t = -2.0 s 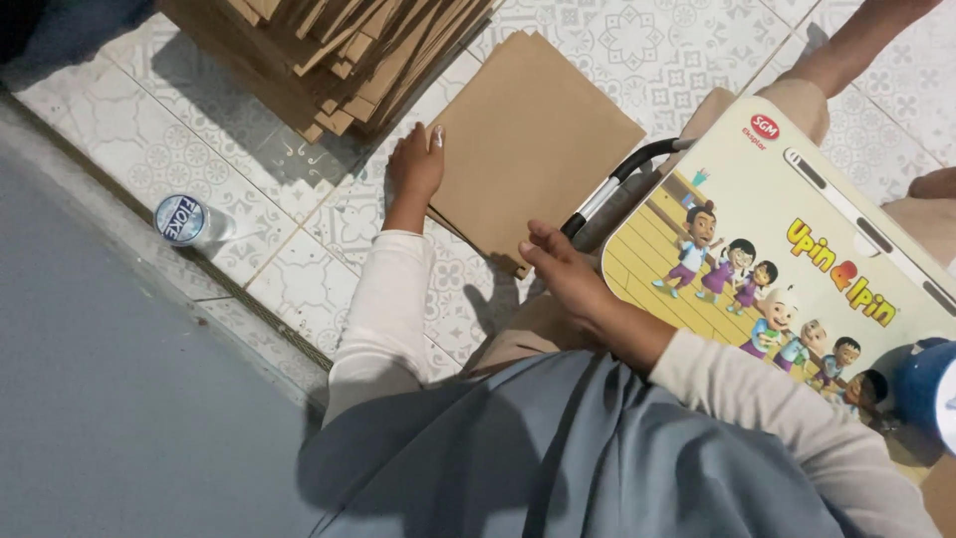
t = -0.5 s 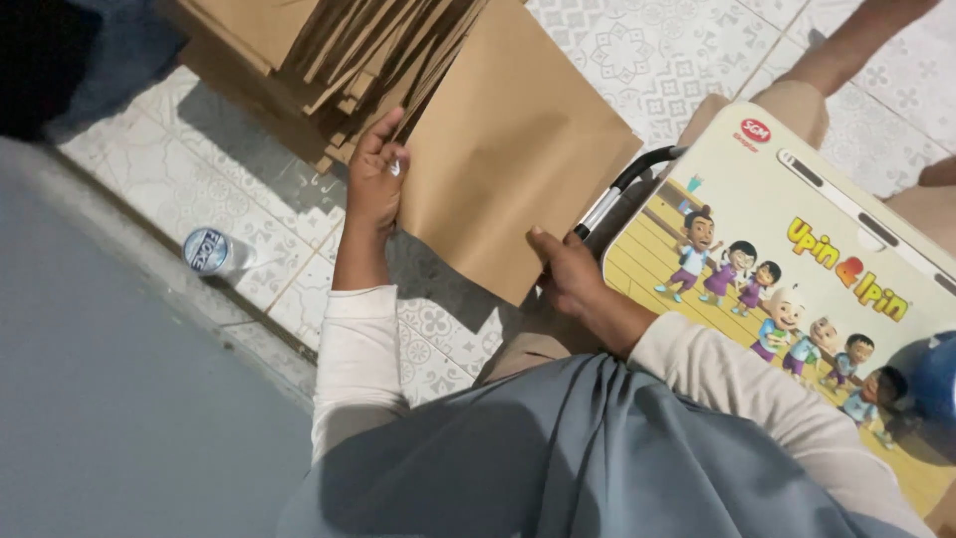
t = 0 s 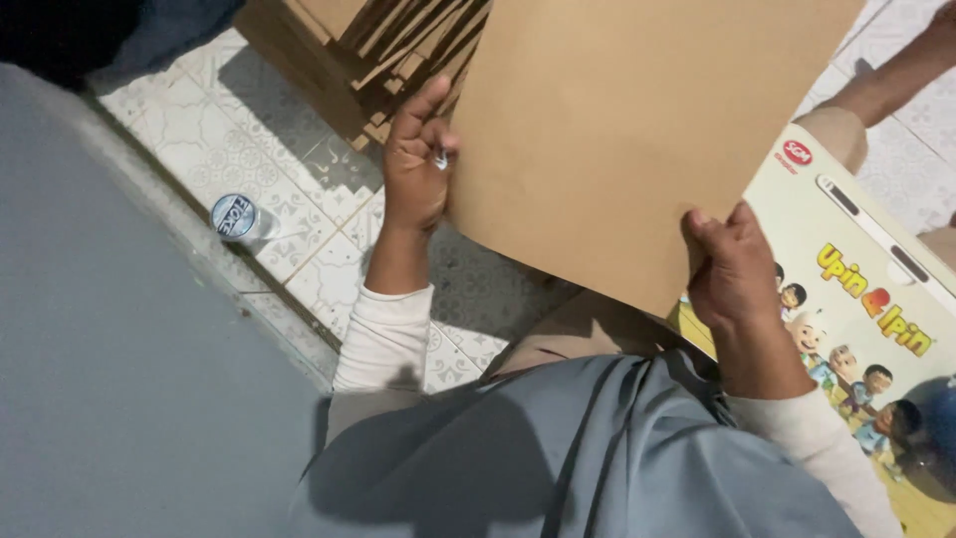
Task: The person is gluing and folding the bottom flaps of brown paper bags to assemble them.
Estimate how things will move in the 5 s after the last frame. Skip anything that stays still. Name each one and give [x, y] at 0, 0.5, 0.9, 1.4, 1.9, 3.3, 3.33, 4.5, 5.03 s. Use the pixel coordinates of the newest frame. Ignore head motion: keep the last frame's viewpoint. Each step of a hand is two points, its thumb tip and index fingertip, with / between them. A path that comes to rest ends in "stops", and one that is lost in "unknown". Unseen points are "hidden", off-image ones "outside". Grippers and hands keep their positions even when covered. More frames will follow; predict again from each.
brown paper bag: [635, 127] outside [834, 297] [803, 268] [868, 272] [896, 274] [896, 274] [909, 292] [943, 296]
left hand: [464, 140]/[439, 89] [672, 226]/[690, 189] [614, 207]/[632, 197] [599, 188]/[647, 186] [665, 262]/[677, 232] [644, 270]/[680, 243] [649, 274]/[683, 247] [795, 283]/[814, 240] [747, 292]/[763, 277]
right hand: [696, 223]/[699, 191] outside outside [913, 362]/[902, 359] [750, 355]/[798, 306] outside outside outside [901, 430]/[918, 417]

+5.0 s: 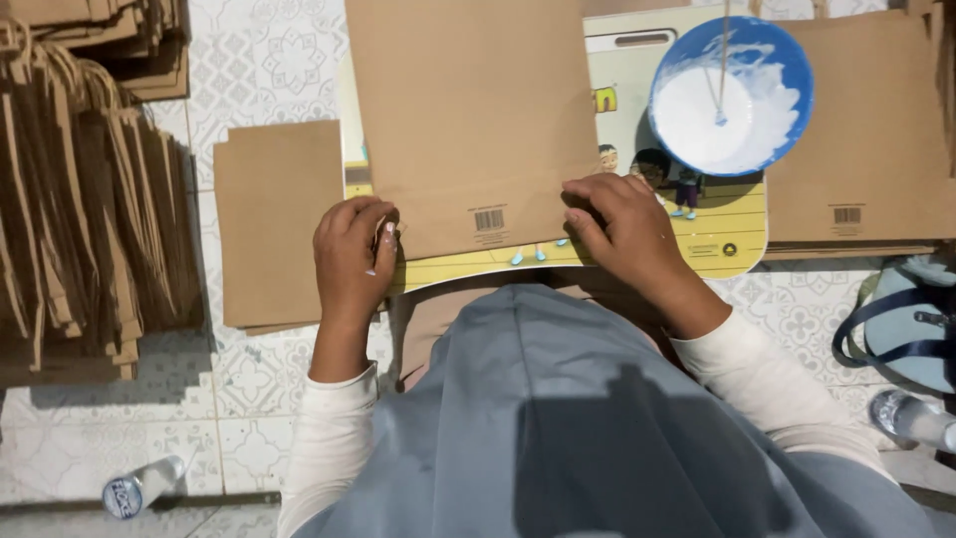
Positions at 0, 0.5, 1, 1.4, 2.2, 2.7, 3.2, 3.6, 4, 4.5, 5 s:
brown paper bag: [471, 108] [467, 120] [465, 121] [465, 121] [465, 121] [477, 114] [481, 120] [473, 141] [480, 139] [474, 140] [471, 124]
left hand: [396, 229]/[395, 207] [423, 260]/[401, 221] [436, 260]/[383, 214] [470, 270]/[375, 215] [430, 254]/[401, 204] [447, 247]/[419, 205] [416, 241]/[412, 202] [446, 282]/[436, 268] [430, 267]/[411, 233] [427, 241]/[408, 175] [405, 181]/[387, 151]
right hand: [565, 213]/[568, 190] [540, 213]/[539, 182] [416, 333]/[364, 258] [455, 214]/[448, 145] [550, 242]/[535, 183] [604, 210]/[589, 179] [579, 206]/[556, 224] [544, 277]/[556, 256] [555, 289]/[560, 254] [565, 275]/[572, 259] [554, 245]/[558, 229]

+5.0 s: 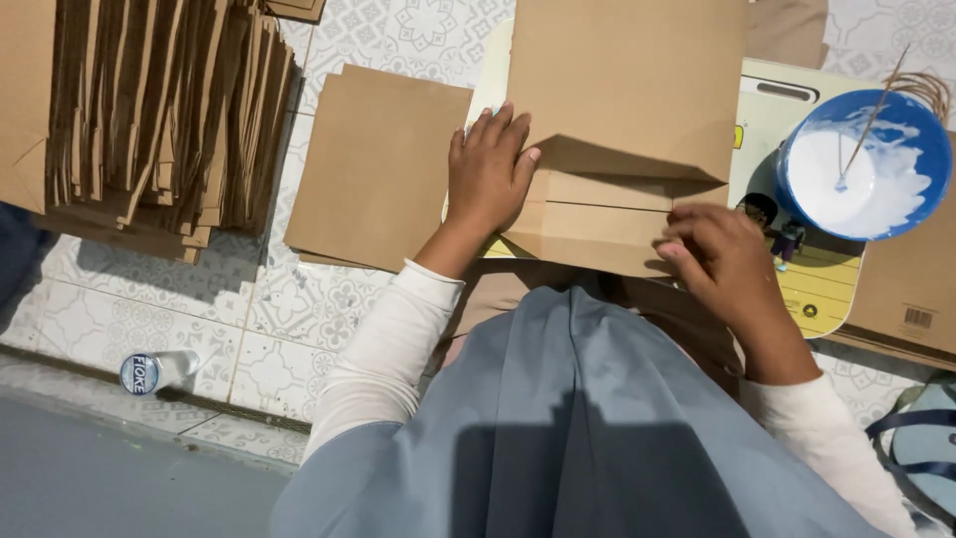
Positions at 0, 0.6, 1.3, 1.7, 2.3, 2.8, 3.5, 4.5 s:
thin glue stick: [874, 115] [874, 115] [874, 115] [882, 137] [878, 205] [841, 236] [845, 228] [861, 154]
left hand: [534, 154]/[524, 121] [571, 213]/[558, 158] [587, 232]/[568, 155] [584, 229]/[571, 154] [588, 216]/[574, 146] [574, 224]/[557, 158] [579, 225]/[565, 156] [581, 226]/[566, 161]
right hand: [664, 254]/[669, 241] [620, 272]/[647, 182] [729, 260]/[734, 249] [895, 101]/[931, 78] [901, 222]/[931, 221] [891, 251]/[909, 260] [884, 258]/[877, 239] [869, 167]/[871, 162]

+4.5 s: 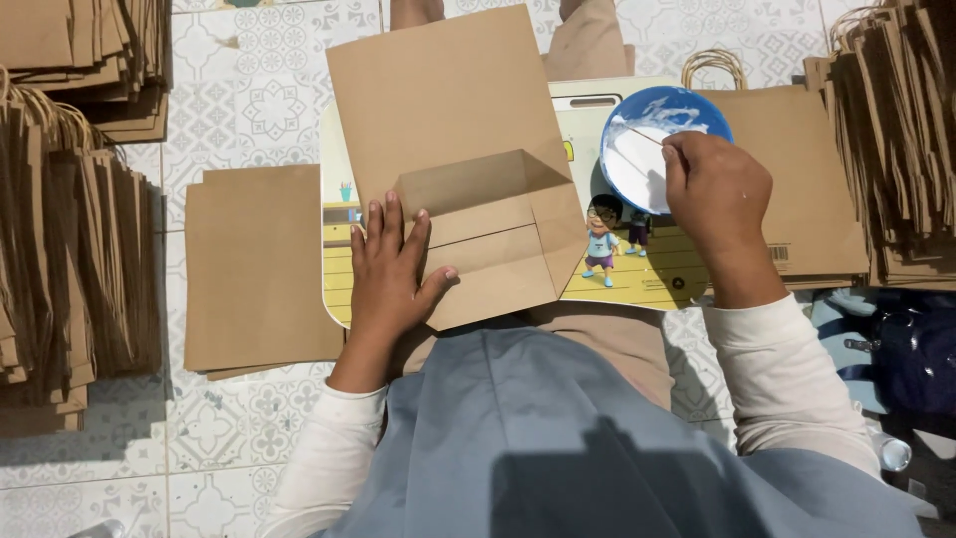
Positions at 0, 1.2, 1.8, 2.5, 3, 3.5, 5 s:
thin glue stick: [657, 142] [667, 126] [664, 125] [665, 136] [626, 206] [619, 205] [598, 210]
left hand: [456, 270]/[424, 216] [457, 270]/[424, 215] [458, 270]/[424, 215] [458, 276]/[424, 215] [460, 289]/[428, 221] [526, 281]/[517, 217] [530, 276]/[513, 214]
right hand: [667, 151]/[669, 146] [683, 139]/[687, 131] [682, 139]/[684, 135] [684, 162]/[685, 148] [644, 227]/[638, 212] [642, 228]/[639, 215] [611, 228]/[609, 217]

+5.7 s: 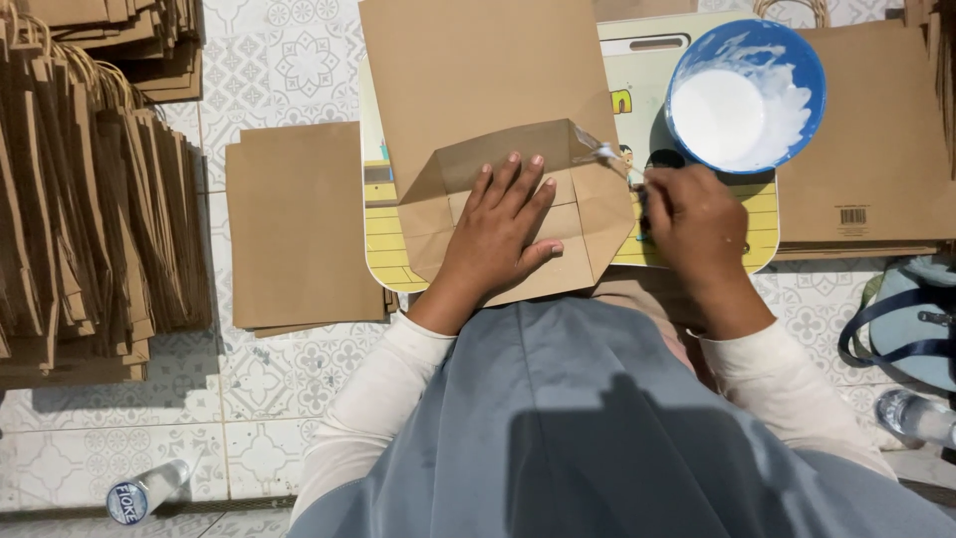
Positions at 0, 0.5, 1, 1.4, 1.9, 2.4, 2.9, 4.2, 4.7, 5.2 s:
brown paper bag: [496, 138] [495, 136] [497, 137] [497, 138] [496, 137] [496, 137] [498, 138] [498, 144] [468, 149] [445, 149]
thin glue stick: [629, 169] [606, 154] [603, 179] [599, 140] [619, 169] [617, 156] [618, 166] [622, 189] [467, 202] [447, 195]
left hand: [567, 249]/[552, 182] [566, 249]/[552, 182] [566, 249]/[552, 182] [566, 249]/[552, 182] [566, 249]/[552, 182] [567, 250]/[553, 183] [567, 250]/[553, 183] [523, 234]/[518, 198] [370, 213]/[380, 162] [383, 224]/[371, 157]
right hand: [652, 189]/[650, 179] [628, 179]/[625, 169] [623, 194]/[624, 185] [620, 157]/[617, 146] [641, 190]/[638, 181] [638, 177]/[635, 166] [640, 188]/[640, 178] [647, 213]/[645, 201] [498, 211]/[489, 203] [476, 205]/[467, 196]

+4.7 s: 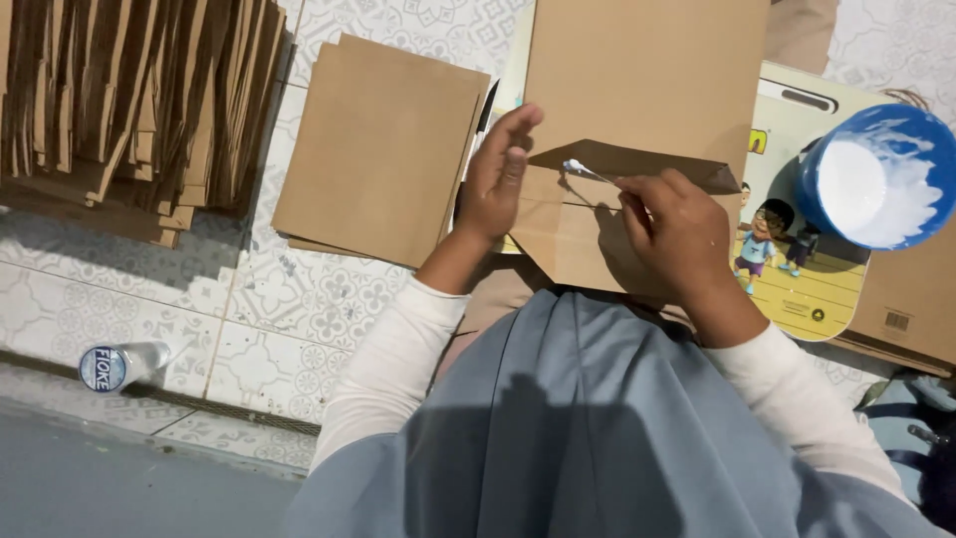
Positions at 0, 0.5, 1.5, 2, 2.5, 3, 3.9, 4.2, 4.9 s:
brown paper bag: [639, 123] [616, 115] [625, 114] [627, 114] [632, 114] [634, 116] [638, 121] [644, 118] [645, 118]
thin glue stick: [602, 176] [578, 164] [585, 157] [565, 166] [582, 164] [584, 176] [568, 181] [600, 164] [629, 166]
left hand: [515, 154]/[533, 107] [523, 170]/[520, 100] [520, 169]/[525, 103] [519, 171]/[525, 103] [526, 171]/[527, 103] [534, 181]/[531, 105] [530, 175]/[524, 104] [534, 176]/[528, 104] [551, 185]/[549, 114]
right hand: [630, 195]/[625, 184] [605, 183]/[599, 171] [617, 171]/[610, 164] [591, 182]/[581, 171] [613, 178]/[607, 174] [619, 189]/[617, 189] [598, 196]/[592, 191] [638, 180]/[627, 176] [661, 179]/[653, 174]

